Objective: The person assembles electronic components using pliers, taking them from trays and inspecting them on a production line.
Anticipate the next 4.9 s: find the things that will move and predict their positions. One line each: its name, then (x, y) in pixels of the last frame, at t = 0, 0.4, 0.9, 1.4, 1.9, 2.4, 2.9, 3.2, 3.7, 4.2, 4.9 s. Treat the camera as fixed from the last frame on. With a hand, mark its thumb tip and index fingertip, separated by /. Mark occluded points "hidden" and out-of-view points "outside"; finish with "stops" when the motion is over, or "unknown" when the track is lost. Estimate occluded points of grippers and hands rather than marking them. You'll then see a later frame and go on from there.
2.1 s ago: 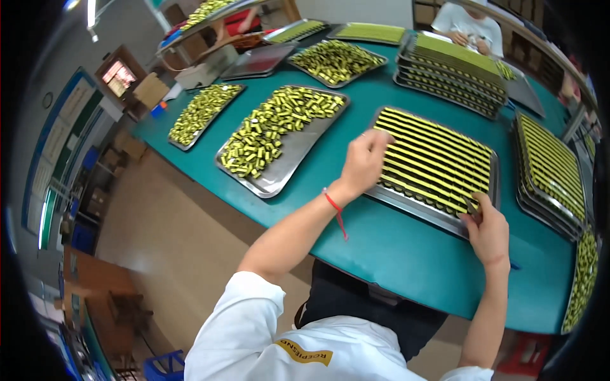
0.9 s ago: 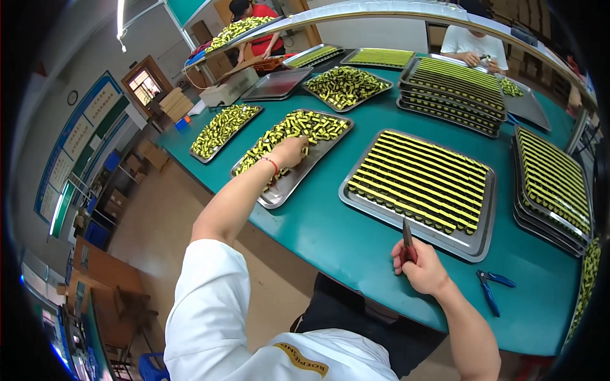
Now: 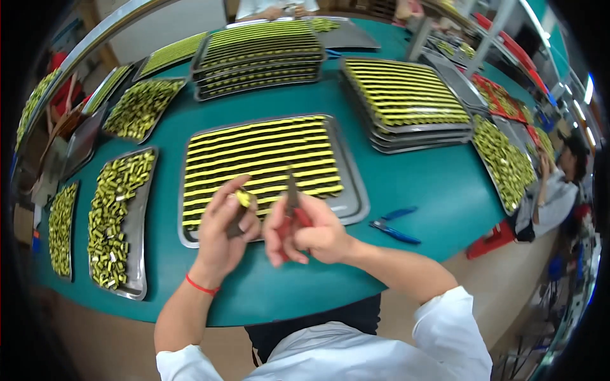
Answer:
red-handled needle-nose pliers: (294, 210) (266, 248) (291, 253) (292, 257) (266, 249) (286, 261) (292, 256) (291, 256) (288, 261) (291, 257) (288, 253)
dark square metal plate: (234, 223) (207, 223) (230, 232) (243, 238) (227, 237) (234, 242) (243, 247) (245, 241) (240, 238) (247, 246) (244, 242)
small yellow and black transformer: (244, 198) (222, 212) (247, 220) (260, 219) (242, 224) (261, 229) (263, 225) (264, 223) (260, 218) (266, 224) (263, 222)
left hand: (236, 196)/(248, 179) (217, 211)/(224, 199) (258, 225)/(252, 204) (271, 227)/(263, 203) (245, 226)/(242, 211) (264, 233)/(264, 211) (271, 229)/(264, 206) (270, 230)/(267, 207) (271, 224)/(261, 203) (273, 229)/(267, 207) (272, 229)/(265, 206)
right hand: (303, 246)/(277, 223) (282, 271)/(264, 262) (304, 278)/(278, 266) (312, 284)/(281, 278) (286, 283)/(264, 271) (299, 285)/(276, 278) (310, 282)/(280, 277) (308, 283)/(281, 277) (307, 285)/(279, 281) (310, 284)/(280, 279) (309, 282)/(280, 276)

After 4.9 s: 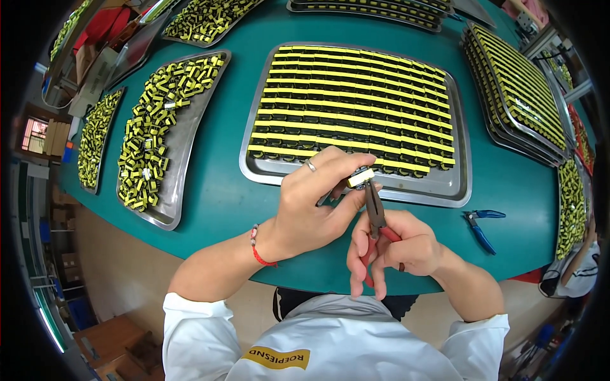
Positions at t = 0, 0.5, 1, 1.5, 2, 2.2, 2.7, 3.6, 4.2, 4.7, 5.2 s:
red-handled needle-nose pliers: (377, 225) (395, 221) (408, 209) (403, 208) (398, 207) (393, 206) (403, 200) (374, 212) (393, 203) (371, 194) (448, 180)
dark square metal plate: (328, 196) (330, 184) (334, 187) (343, 192) (350, 184) (354, 179) (330, 185) (344, 195) (354, 203) (331, 174) (312, 151)
small yellow and black transformer: (360, 178) (358, 171) (381, 185) (358, 199) (354, 199) (357, 198) (341, 197) (346, 210) (349, 189) (351, 173) (427, 175)
left hand: (367, 188)/(372, 159) (366, 184)/(367, 158) (360, 178)/(376, 162) (322, 167)/(379, 139) (329, 178)/(381, 144) (334, 168)/(379, 142) (363, 189)/(362, 136) (357, 221)/(386, 168) (377, 219)/(380, 144) (344, 175)/(365, 153) (338, 140)/(339, 132)
right hand: (389, 266)/(360, 251) (383, 249)/(372, 230) (378, 202)/(389, 178) (358, 215)/(368, 188) (361, 215)/(368, 192) (359, 213)/(366, 191) (366, 214)/(372, 189) (343, 226)/(348, 195) (360, 216)/(358, 195) (335, 208)/(344, 171) (419, 193)/(434, 170)

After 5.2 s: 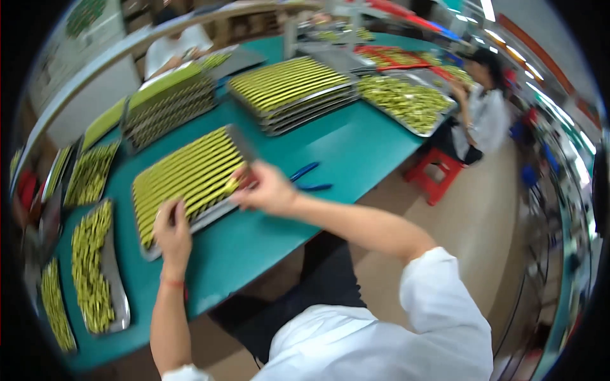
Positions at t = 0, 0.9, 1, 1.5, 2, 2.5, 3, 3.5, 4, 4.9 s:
red-handled needle-nose pliers: (247, 177) (256, 182) (255, 180) (257, 183) (258, 180) (213, 173) (219, 226) (226, 228) stops
dark square metal plate: (173, 218) hidden hidden hidden hidden (159, 201) (182, 220) (188, 230) (193, 236) (190, 232)
small yellow and black transformer: (232, 185) (251, 181) (250, 181) hidden hidden hidden hidden hidden hidden hidden
small yellow and black transformer: hidden hidden hidden hidden (109, 278) (139, 249) (192, 205) (197, 211) stops
left hand: (180, 204)/(180, 200) (201, 200)/(197, 212) (198, 199)/(195, 210) (137, 211)/(136, 211) (109, 280)/(107, 276) (162, 180)/(167, 180) (198, 208)/(195, 195) (202, 217)/(192, 197) stops
right hand: (234, 197)/(237, 180) (256, 184)/(256, 177) (255, 183)/(255, 176) (255, 184)/(249, 172) (264, 181)/(245, 162) (217, 192)/(202, 182) (232, 243)/(212, 240) (243, 242)/(219, 245) (243, 244)/(227, 246) (244, 245)/(224, 248)

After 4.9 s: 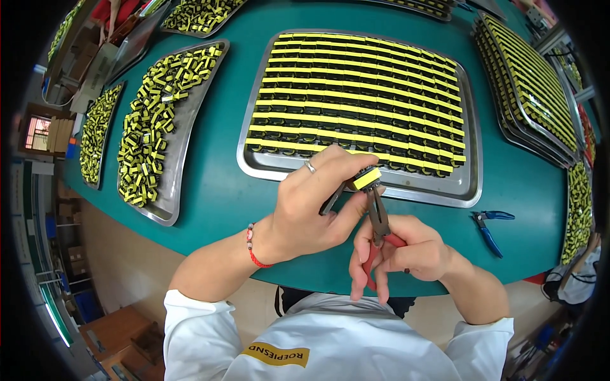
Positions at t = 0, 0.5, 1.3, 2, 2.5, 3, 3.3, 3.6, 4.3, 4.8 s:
red-handled needle-nose pliers: (381, 234) (400, 227) (414, 225) (408, 223) (402, 208) (424, 201) (418, 199) (413, 217) (407, 216) (418, 231)
dark square metal plate: (333, 199) (333, 193) (344, 190) (363, 184) (351, 192) (343, 182) (335, 172) hidden hidden hidden
small yellow and black transformer: (366, 178) (365, 180) (366, 200) (366, 202) (362, 192) (351, 187) (344, 184) (366, 209) (369, 206) (373, 213)
left hand: (360, 187)/(376, 158) (370, 191)/(372, 161) (305, 149)/(387, 144) (346, 177)/(400, 170) (344, 148)/(396, 160) (367, 171)/(382, 153) (370, 180)/(375, 144) (375, 211)/(396, 163) (377, 215)/(395, 153) (338, 152)/(371, 141)
right hand: (391, 270)/(365, 259) (383, 248)/(370, 233) (359, 225)/(373, 191) (364, 219)/(373, 191) (366, 210)/(374, 179) (385, 193)/(388, 168) (378, 206)/(384, 176) (366, 229)/(374, 196) (371, 215)/(371, 191) (360, 228)/(385, 204)

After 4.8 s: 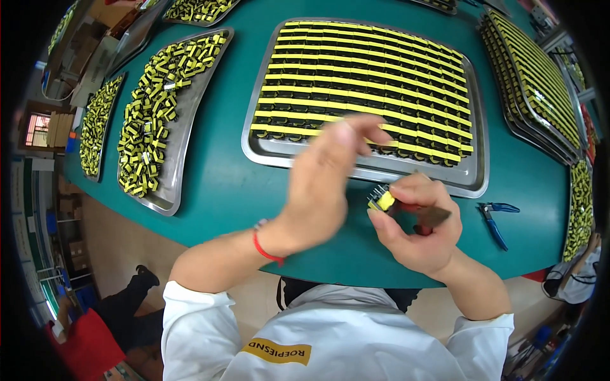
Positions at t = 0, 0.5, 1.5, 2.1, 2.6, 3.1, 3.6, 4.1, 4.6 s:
red-handled needle-nose pliers: (428, 219) (426, 248) (526, 145) (456, 155) (450, 150) (470, 163) (392, 205) (397, 203) (413, 188)
dark square metal plate: hidden (350, 187) (336, 169) (333, 171) (330, 167) (247, 84) hidden hidden hidden
small yellow and black transformer: (382, 200) (400, 201) (499, 131) (459, 161) (456, 154) hidden hidden hidden hidden
small yellow and black transformer: hidden hidden hidden hidden hidden hidden hidden (273, 27) (316, 57)
left hand: (349, 136)/(380, 128) (390, 185)/(397, 181) (370, 162)/(378, 157) (368, 163)/(370, 160) (369, 159)/(371, 155) (263, 69)/(264, 67) (188, 110)/(188, 109) (251, 15)/(274, 22) (328, 48)/(343, 58)
right hand: (369, 217)/(395, 191) (380, 219)/(414, 207) (496, 152)/(507, 132) (460, 173)/(469, 164) (459, 168)/(467, 158) (450, 178)/(470, 172) (359, 225)/(365, 221) (372, 204)/(374, 204) (397, 198)/(392, 186)

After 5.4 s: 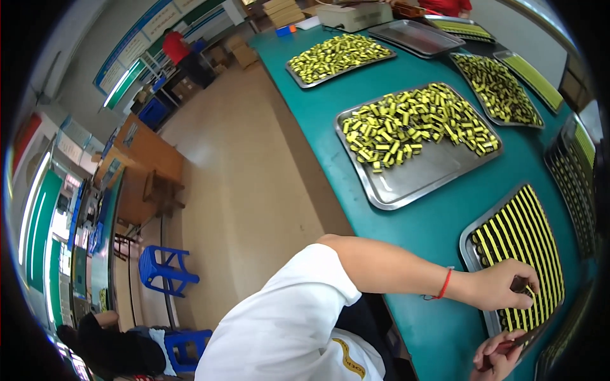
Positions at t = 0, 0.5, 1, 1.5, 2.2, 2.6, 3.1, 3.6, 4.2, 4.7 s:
red-handled needle-nose pliers: (507, 346) (485, 347) (479, 347) (476, 344) (475, 343) (479, 342) (490, 348) (497, 356) (491, 348) (494, 346)
dark square metal plate: (518, 284) (500, 287) (486, 307) (488, 302) (491, 296) (490, 298) (493, 300) (500, 297) (502, 315) (501, 316)
small yellow and black transformer: (529, 291) (512, 300) (503, 315) (502, 312) (504, 308) (505, 309) (502, 314) (496, 331) (487, 324) (489, 324)
left hand: (524, 306)/(529, 294) (505, 311)/(523, 290) (493, 316)/(515, 309) (491, 313)/(512, 307) (497, 315)/(512, 300) (496, 316)/(514, 301) (496, 323)/(507, 308) (515, 262)/(524, 296) (519, 298)/(520, 319) (518, 302)/(516, 321)
right hand: (494, 351)/(511, 333) (464, 366)/(474, 346) (458, 365)/(465, 350) (459, 362)/(464, 348) (459, 364)/(462, 345) (461, 364)/(464, 345) (470, 344)/(484, 336) (481, 334)/(507, 329) (476, 330)/(496, 321) (478, 329)/(499, 322)

